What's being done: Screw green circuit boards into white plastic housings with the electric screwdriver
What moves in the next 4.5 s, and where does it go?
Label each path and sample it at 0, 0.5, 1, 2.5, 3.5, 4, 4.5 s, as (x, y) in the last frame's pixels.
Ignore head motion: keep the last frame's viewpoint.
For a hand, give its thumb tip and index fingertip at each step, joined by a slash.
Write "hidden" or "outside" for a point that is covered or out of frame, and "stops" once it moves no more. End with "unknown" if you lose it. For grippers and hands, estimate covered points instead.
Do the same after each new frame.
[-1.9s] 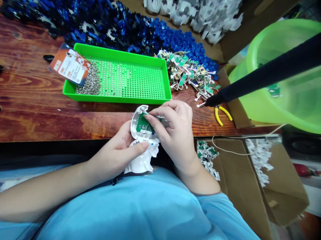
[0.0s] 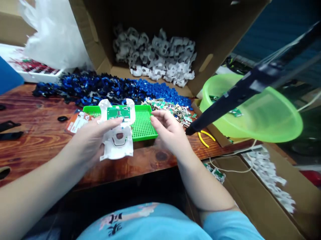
white plastic housing: (117, 129) (109, 124) (112, 120) (119, 122) stops
large green circuit board: (118, 113) (109, 111) (109, 110) (117, 110) stops
left hand: (128, 122)/(128, 118) (117, 117)/(118, 114) (114, 117)/(116, 113) (118, 115)/(122, 104) (120, 116)/(121, 104) (118, 115)/(123, 106) (121, 127)/(120, 104)

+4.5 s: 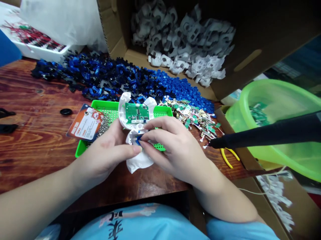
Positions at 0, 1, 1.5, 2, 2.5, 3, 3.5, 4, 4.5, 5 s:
white plastic housing: (137, 131) (132, 133) (147, 191) (145, 182) (147, 184) (155, 199) stops
large green circuit board: (137, 113) (133, 115) (151, 168) (146, 164) (147, 166) (150, 170) (154, 174) stops
small round blue plastic part: (139, 139) (134, 139) (147, 200) (143, 191) (148, 192) (149, 195) (150, 198) stops
small green circuit board with wire: hidden hidden hidden (196, 152) (202, 156) (190, 170) (172, 190) (172, 184) (190, 159) (185, 155)
left hand: (144, 144)/(140, 106) (148, 148)/(138, 119) (170, 215)/(159, 178) (151, 198)/(142, 158) (146, 194)/(133, 154) (167, 202)/(194, 190) (154, 192)/(170, 189) (162, 182)/(164, 179) (135, 101)/(136, 98) unknown
right hand: (143, 142)/(142, 140) (200, 139)/(197, 136) (182, 133)/(179, 130) (202, 152)/(201, 147) (210, 159)/(210, 156) (180, 192)/(182, 189) (180, 192)/(182, 191) (179, 191)/(182, 186) (187, 171)/(199, 165) (186, 164)/(190, 156)

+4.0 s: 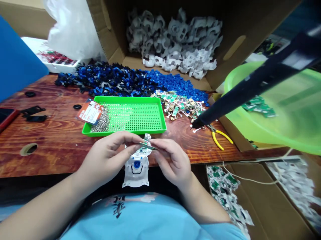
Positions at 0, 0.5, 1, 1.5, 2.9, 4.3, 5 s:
small green circuit board with wire: (147, 146) (168, 133) (167, 132) (172, 131) (145, 159) (140, 157) (140, 162)
black plastic bracket: hidden hidden hidden (136, 109) (140, 165) (135, 159) (136, 163)
left hand: (139, 144)/(141, 143) (123, 91)/(126, 91) unknown
right hand: (155, 154)/(151, 143) (169, 145)/(171, 133) (169, 141)/(169, 132) (172, 140)/(175, 130) (151, 166)/(149, 156) (148, 165)/(144, 159) (148, 170)/(145, 163)

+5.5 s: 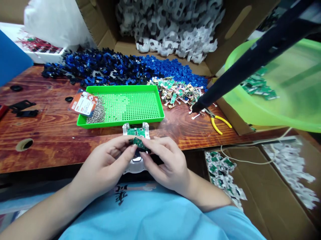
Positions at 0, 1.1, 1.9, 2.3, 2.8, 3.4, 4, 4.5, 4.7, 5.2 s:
white plastic housing: (136, 148) (136, 148) (133, 153) (132, 151) (127, 146) (126, 142) (130, 147) stops
large green circuit board: (136, 133) (136, 133) (136, 137) (135, 132) (128, 128) (125, 126) (131, 129) (132, 130) (131, 130) (136, 135)
small green circuit board with wire: (139, 143) (135, 133) (134, 159) (133, 158) (129, 154) (127, 150) (131, 156) (128, 155) (129, 153) (133, 153)
black plastic bracket: (139, 148) (137, 139) (136, 164) (135, 163) (131, 158) (130, 156) (131, 159) (131, 161) (133, 158) (135, 157)
dark electric screwdriver: (253, 61) (253, 61) (253, 61) (253, 61) (253, 61) (253, 61) (253, 61) (253, 61) (253, 61) (228, 87)
right hand: (145, 154)/(143, 141) (139, 145)/(139, 131) (142, 171)/(139, 158) (146, 169)/(140, 155) (139, 164)/(139, 154) (136, 163)/(136, 151) (138, 156)/(136, 150) (134, 157)/(134, 151) (148, 149)/(149, 149) (216, 89)/(225, 75)

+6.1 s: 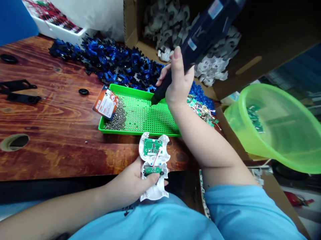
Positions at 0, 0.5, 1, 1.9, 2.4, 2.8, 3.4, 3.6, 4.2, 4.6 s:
dark electric screwdriver: (195, 48) (209, 45) (281, 116) (258, 119) (287, 114) (186, 54) (184, 58) (183, 59) (210, 105) hidden
left hand: (164, 173)/(163, 162) (167, 174)/(160, 160) (165, 172)/(161, 165) (167, 175)/(158, 169) (167, 176)/(162, 169) (166, 180)/(161, 162) (165, 179)/(160, 165) (166, 179)/(160, 164) (167, 179)/(164, 164) (168, 179)/(167, 167)
right hand: (177, 52)/(165, 57) (204, 31)/(184, 54) unknown

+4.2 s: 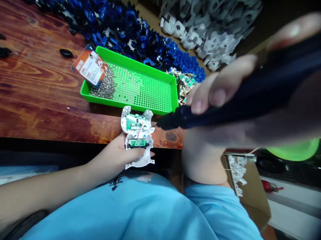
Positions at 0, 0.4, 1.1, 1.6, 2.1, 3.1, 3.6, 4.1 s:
dark electric screwdriver: (202, 46) hidden hidden (211, 13) (190, 13) hidden hidden hidden

